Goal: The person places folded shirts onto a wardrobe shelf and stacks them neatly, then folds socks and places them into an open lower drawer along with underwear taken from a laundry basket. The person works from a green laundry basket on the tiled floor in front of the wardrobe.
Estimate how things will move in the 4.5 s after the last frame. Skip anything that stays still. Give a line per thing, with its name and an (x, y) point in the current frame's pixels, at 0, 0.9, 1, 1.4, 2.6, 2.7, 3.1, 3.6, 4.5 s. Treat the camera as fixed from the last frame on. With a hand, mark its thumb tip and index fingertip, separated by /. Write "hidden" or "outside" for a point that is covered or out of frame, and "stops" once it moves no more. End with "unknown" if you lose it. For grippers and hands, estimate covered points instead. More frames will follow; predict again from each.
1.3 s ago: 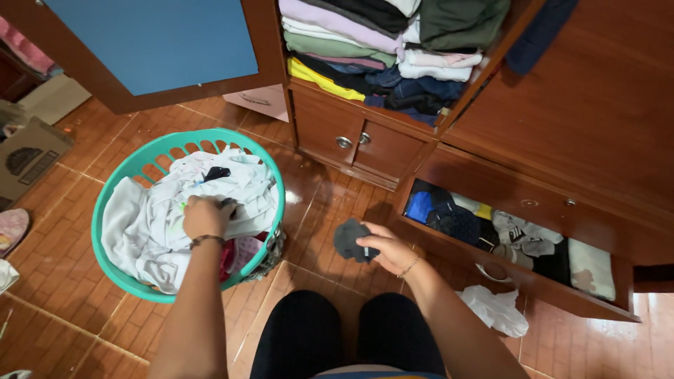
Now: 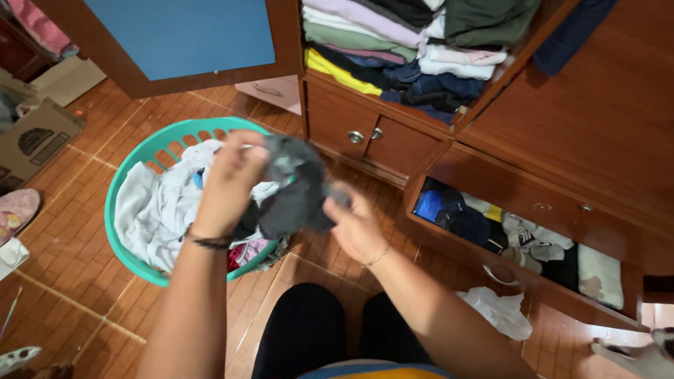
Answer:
dark gray sock bundle: (300, 211) (347, 206) (346, 207) (355, 202) (331, 208) (330, 208) (334, 203) (347, 196) (433, 216)
black sock: (247, 220) (230, 166) (230, 160) (235, 145) hidden hidden hidden hidden hidden
navy sock with light blue toe: (199, 180) (199, 180) (199, 180) (199, 180) (199, 180) (199, 180) (217, 156) (242, 95) (545, 212)
left hand: (248, 145)/(253, 139) (221, 164)/(219, 173) (217, 159)/(212, 168) (217, 145)/(208, 151) (266, 225)/(262, 227) (254, 204)/(255, 197) (206, 175)/(205, 170) (209, 98)/(208, 82) (451, 181)/(437, 166)
right hand: (329, 201)/(325, 190) (350, 196)/(350, 194) (354, 193)/(351, 193) (358, 196)/(362, 189) (338, 202)/(330, 196) (337, 202)/(329, 195) (341, 197)/(336, 181) (353, 186)/(340, 170) (446, 214)/(433, 177)

